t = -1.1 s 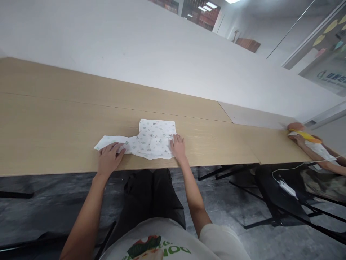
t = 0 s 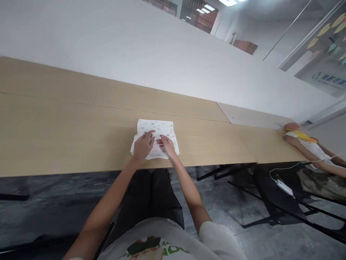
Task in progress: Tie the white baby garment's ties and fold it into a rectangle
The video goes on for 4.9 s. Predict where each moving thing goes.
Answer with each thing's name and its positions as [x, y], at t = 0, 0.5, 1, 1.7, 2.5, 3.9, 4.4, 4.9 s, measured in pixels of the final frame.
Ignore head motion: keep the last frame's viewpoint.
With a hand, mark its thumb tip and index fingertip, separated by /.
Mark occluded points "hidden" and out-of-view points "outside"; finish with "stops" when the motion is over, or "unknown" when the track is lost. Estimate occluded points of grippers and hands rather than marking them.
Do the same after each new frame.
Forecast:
white patterned baby garment: [155, 138] [156, 138] [156, 138] [156, 145] [156, 143] stops
left hand: [152, 138]/[154, 132] [143, 152]/[146, 145] [141, 145]/[144, 142] [137, 172]/[139, 159] [138, 136]/[136, 134] [138, 141]/[141, 136] [136, 141]/[139, 135] [143, 146]/[140, 137]
right hand: [162, 137]/[158, 138] [160, 142]/[161, 135] [163, 145]/[161, 141] [172, 168]/[173, 157] [176, 135]/[176, 133] [170, 140]/[169, 136] stops

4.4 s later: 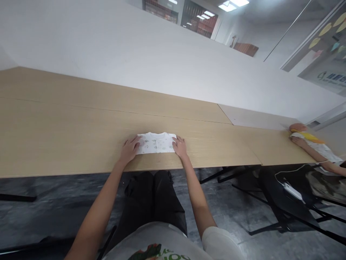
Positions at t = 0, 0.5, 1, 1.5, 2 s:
left hand: [138, 143]/[141, 137] [146, 147]/[142, 139] [142, 143]/[139, 135] [144, 137]/[144, 133] [146, 132]/[144, 131]
right hand: [173, 142]/[172, 138] [172, 143]/[172, 139] [173, 141]/[173, 138] [168, 134]/[166, 131] [169, 131]/[167, 131]

